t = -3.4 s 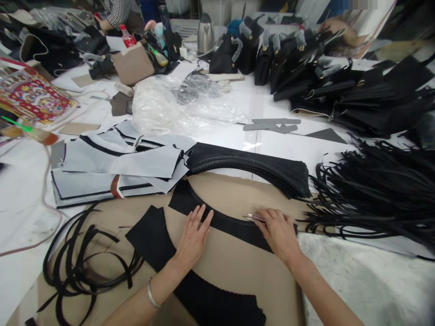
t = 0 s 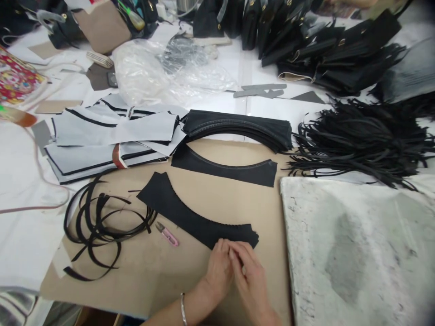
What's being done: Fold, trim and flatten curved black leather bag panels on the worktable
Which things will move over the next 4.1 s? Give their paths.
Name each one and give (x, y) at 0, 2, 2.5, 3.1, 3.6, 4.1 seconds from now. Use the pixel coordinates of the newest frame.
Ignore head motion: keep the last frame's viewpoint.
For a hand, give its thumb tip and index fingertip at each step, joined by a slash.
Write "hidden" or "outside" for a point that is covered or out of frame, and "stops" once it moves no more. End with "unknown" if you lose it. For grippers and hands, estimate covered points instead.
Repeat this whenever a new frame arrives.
curved black leather panel with notched edge: (195, 225) (243, 252) (306, 245) (339, 204) stops
left hand: (233, 255)/(237, 254) (195, 219)/(192, 224) unknown
right hand: (236, 256)/(227, 246) (318, 269)/(305, 260) outside/(424, 264) outside outside (429, 202)/(430, 209)

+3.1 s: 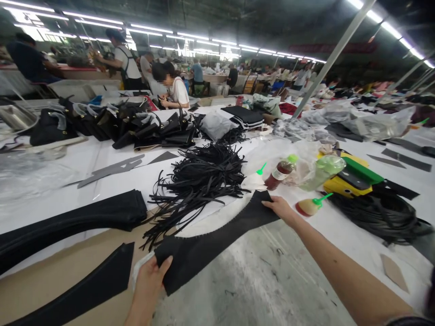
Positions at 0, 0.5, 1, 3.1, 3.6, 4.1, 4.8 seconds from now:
curved black leather panel with notched edge: (214, 243) (219, 241) (222, 238) (209, 246) (209, 246) (209, 246) (213, 271)
grey-white marble slab: (255, 285) (255, 285) (255, 285) hidden hidden (259, 300) (259, 300)

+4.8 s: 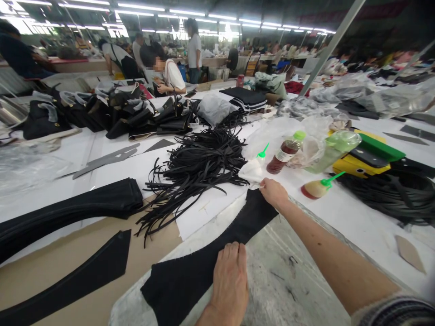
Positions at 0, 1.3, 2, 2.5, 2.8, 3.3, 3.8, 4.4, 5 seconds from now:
left hand: (237, 264)/(243, 245) (242, 262)/(243, 246) (241, 261)/(243, 246) (242, 260)/(243, 246) (241, 260)/(243, 246) (241, 259)/(243, 246) (242, 260)/(243, 246) (241, 260)/(243, 246) (248, 264)/(245, 246)
right hand: (263, 189)/(261, 186) (251, 186)/(248, 187) (250, 185)/(247, 189) (251, 186)/(247, 187) (250, 186)/(247, 190) (251, 186)/(247, 187) (250, 186)/(249, 189) (250, 187)/(249, 189) (260, 185)/(257, 186)

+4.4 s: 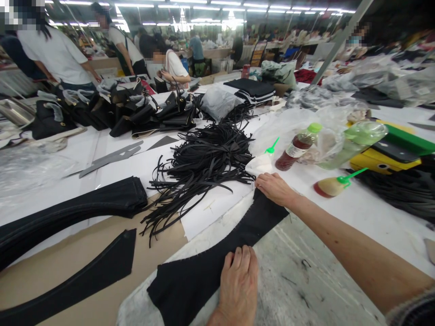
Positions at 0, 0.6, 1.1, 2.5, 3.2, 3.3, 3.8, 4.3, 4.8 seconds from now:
left hand: (250, 264)/(252, 248) (257, 268)/(253, 249) (257, 255)/(255, 237) (239, 281)/(242, 261) (224, 320)/(230, 290) outside/(229, 297) outside outside/(157, 304) (134, 302)/(143, 285)
right hand: (258, 185)/(257, 188) (269, 184)/(265, 185) (271, 185)/(266, 180) (286, 221)/(278, 210) (291, 227)/(284, 210) (292, 230)/(284, 211) (270, 278)/(258, 258) outside outside

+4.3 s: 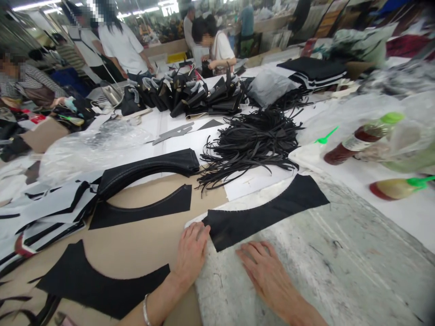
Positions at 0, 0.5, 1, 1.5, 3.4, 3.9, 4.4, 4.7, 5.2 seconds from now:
curved black leather panel with notched edge: (265, 216) (264, 215) (257, 219) (258, 218) (267, 216) (259, 219) (249, 216) (263, 213) (262, 204)
left hand: (204, 240)/(212, 227) (199, 221)/(203, 216) (211, 210)/(211, 213) (210, 206)/(211, 207) (210, 206)/(214, 209) (226, 225)/(219, 221) unknown
right hand: (248, 262)/(234, 252) (245, 264)/(229, 252) (250, 267)/(236, 254) (261, 267)/(250, 256) (265, 262)/(255, 252) (302, 242)/(287, 219) (340, 226)/(319, 199) (343, 224)/(319, 200) (343, 223)/(319, 200)

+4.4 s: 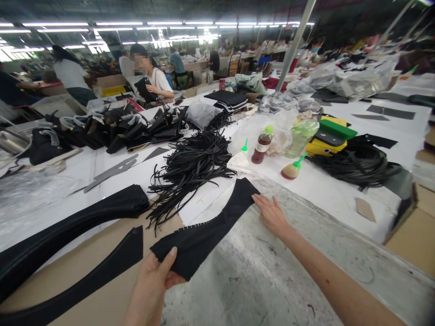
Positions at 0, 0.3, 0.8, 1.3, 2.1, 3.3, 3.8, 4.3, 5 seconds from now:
curved black leather panel with notched edge: (211, 233) (215, 227) (212, 219) (210, 232) (214, 227) (210, 230) (213, 229) (203, 213) (205, 223)
right hand: (269, 212)/(252, 197) (270, 210)/(253, 197) (270, 210)/(252, 197) (268, 208)/(251, 198) (232, 232)/(219, 226) (257, 193)/(260, 191) (260, 193)/(260, 192) (259, 191)/(261, 197) unknown

